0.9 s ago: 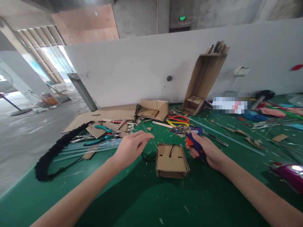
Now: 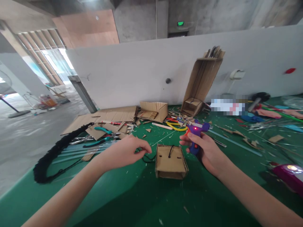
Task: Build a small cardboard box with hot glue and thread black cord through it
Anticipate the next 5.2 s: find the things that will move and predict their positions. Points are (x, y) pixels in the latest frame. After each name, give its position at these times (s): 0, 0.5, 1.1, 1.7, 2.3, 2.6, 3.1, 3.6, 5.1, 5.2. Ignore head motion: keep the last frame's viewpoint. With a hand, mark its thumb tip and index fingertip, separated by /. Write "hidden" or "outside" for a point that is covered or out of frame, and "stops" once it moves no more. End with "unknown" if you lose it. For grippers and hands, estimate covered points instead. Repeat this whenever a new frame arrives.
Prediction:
blue hot glue gun: (195, 134) (199, 135) (199, 137) (199, 138) (204, 141) (202, 139) (197, 141) stops
thin wooden stick: (154, 144) (159, 145) (158, 144) (157, 146) (154, 144) (160, 135) (153, 132) stops
left hand: (143, 150)/(152, 155) (144, 150)/(148, 155) (142, 146)/(150, 147) (142, 153)/(150, 149) (172, 144)/(176, 145) (159, 137)/(164, 138) (152, 133)/(157, 133) stops
right hand: (186, 132)/(186, 133) (181, 138)/(182, 141) (181, 138)/(182, 139) (180, 141)/(180, 143) (181, 141)/(182, 143) (185, 139)/(184, 138) (181, 142)/(181, 144) (181, 145)/(184, 149) stops

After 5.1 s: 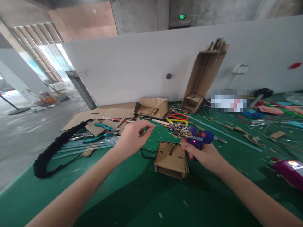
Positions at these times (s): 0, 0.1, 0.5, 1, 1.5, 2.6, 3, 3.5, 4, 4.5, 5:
blue hot glue gun: (196, 137) (196, 138) (197, 138) (197, 138) (197, 138) (197, 138) (197, 138) (197, 138) (193, 133) (196, 144) hidden
thin wooden stick: (151, 128) (150, 128) (151, 129) (151, 128) (151, 128) (151, 129) (151, 129) (152, 130) (153, 133) (155, 133) (159, 132)
left hand: (151, 128)/(155, 130) (151, 129)/(155, 130) (151, 129)/(156, 130) (150, 129)/(155, 129) (151, 128)/(155, 129) (152, 129)/(157, 130) (151, 130)/(156, 129) (151, 130)/(157, 130) (153, 133)/(158, 133) (154, 134)/(159, 135) (156, 135)/(160, 137)
right hand: (181, 142)/(183, 147) (180, 142)/(183, 147) (180, 142)/(183, 147) (180, 142)/(183, 147) (180, 142)/(179, 145) (179, 142)/(179, 145) (179, 143)/(179, 146) (179, 142)/(179, 147) (190, 139)/(190, 132) (200, 146)/(195, 134) (165, 133)/(166, 133)

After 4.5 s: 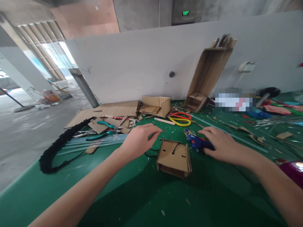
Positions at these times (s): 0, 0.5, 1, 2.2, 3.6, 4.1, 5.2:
thin wooden stick: (158, 132) (163, 131) (160, 130) (157, 124) (150, 113) (151, 115) (151, 116)
left hand: (158, 133)/(162, 133) (159, 134)/(163, 136) (156, 134)/(161, 136) (151, 132)/(154, 128) (128, 107)/(127, 105) (128, 106)/(127, 106) (130, 105)/(133, 107)
right hand: (203, 145)/(198, 134) (169, 132)/(169, 132) (167, 128)/(166, 131) (173, 122)/(169, 127) (174, 119)/(175, 124) (173, 119)/(175, 124) (173, 122)/(175, 126)

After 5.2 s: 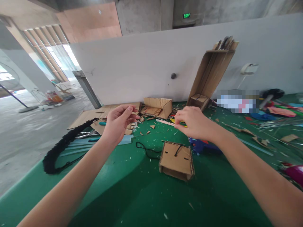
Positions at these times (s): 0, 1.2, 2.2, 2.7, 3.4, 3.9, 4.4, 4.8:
thin wooden stick: (154, 117) (156, 117) (160, 127) (154, 128) (154, 126) (155, 127) (155, 131) (155, 132)
left hand: (133, 107)/(136, 109) (140, 111)/(138, 108) (150, 135)/(155, 139) (155, 131)/(157, 136) (153, 129)/(156, 134) (155, 130)/(157, 135) (156, 136)/(159, 137) (157, 134)/(159, 139)
right hand: (176, 124)/(177, 127) (177, 120)/(178, 125) (165, 127)/(163, 128) (172, 127)/(167, 121) (170, 122)/(168, 120) (170, 121)/(170, 125) (170, 123)/(171, 128) (169, 124)/(179, 133)

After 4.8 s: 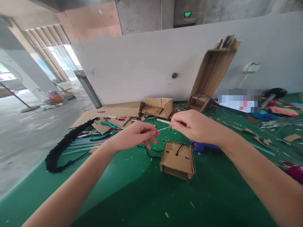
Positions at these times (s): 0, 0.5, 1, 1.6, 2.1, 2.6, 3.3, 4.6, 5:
thin wooden stick: (156, 131) (148, 138) (140, 135) (134, 123) (134, 124) (145, 133) (155, 134) hidden hidden
left hand: (158, 133)/(160, 139) (157, 133)/(159, 138) (152, 122)/(153, 124) (125, 107)/(125, 107) (124, 111)/(125, 108) (150, 134)/(150, 137) (153, 138)/(153, 143) (149, 134)/(149, 134) (151, 132)/(149, 136)
right hand: (170, 123)/(180, 132) (176, 112)/(177, 122) (181, 118)/(170, 111) (151, 146)/(158, 152) (155, 148)/(160, 153) outside (167, 133)/(163, 137) (199, 142)/(195, 137) (205, 130)/(201, 118)

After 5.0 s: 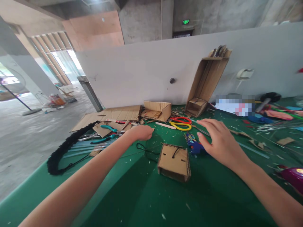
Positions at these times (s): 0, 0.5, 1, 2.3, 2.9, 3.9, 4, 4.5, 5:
blue hot glue gun: (196, 147) (196, 147) hidden (195, 149) (199, 138) (203, 141) stops
thin wooden stick: hidden (148, 130) (149, 122) (152, 121) (153, 126) (158, 128) stops
left hand: (150, 135)/(148, 139) (156, 119)/(156, 120) (155, 119)/(156, 118) (152, 122)/(153, 125) (153, 130)/(154, 133) (157, 131)/(159, 135) stops
right hand: (199, 133)/(196, 122) (187, 126)/(184, 118) (152, 113)/(147, 114) (186, 130)/(183, 129) (194, 144)/(193, 144) (187, 145)/(193, 151) (187, 145)/(190, 149) (187, 144)/(191, 150) (188, 145)/(188, 146)

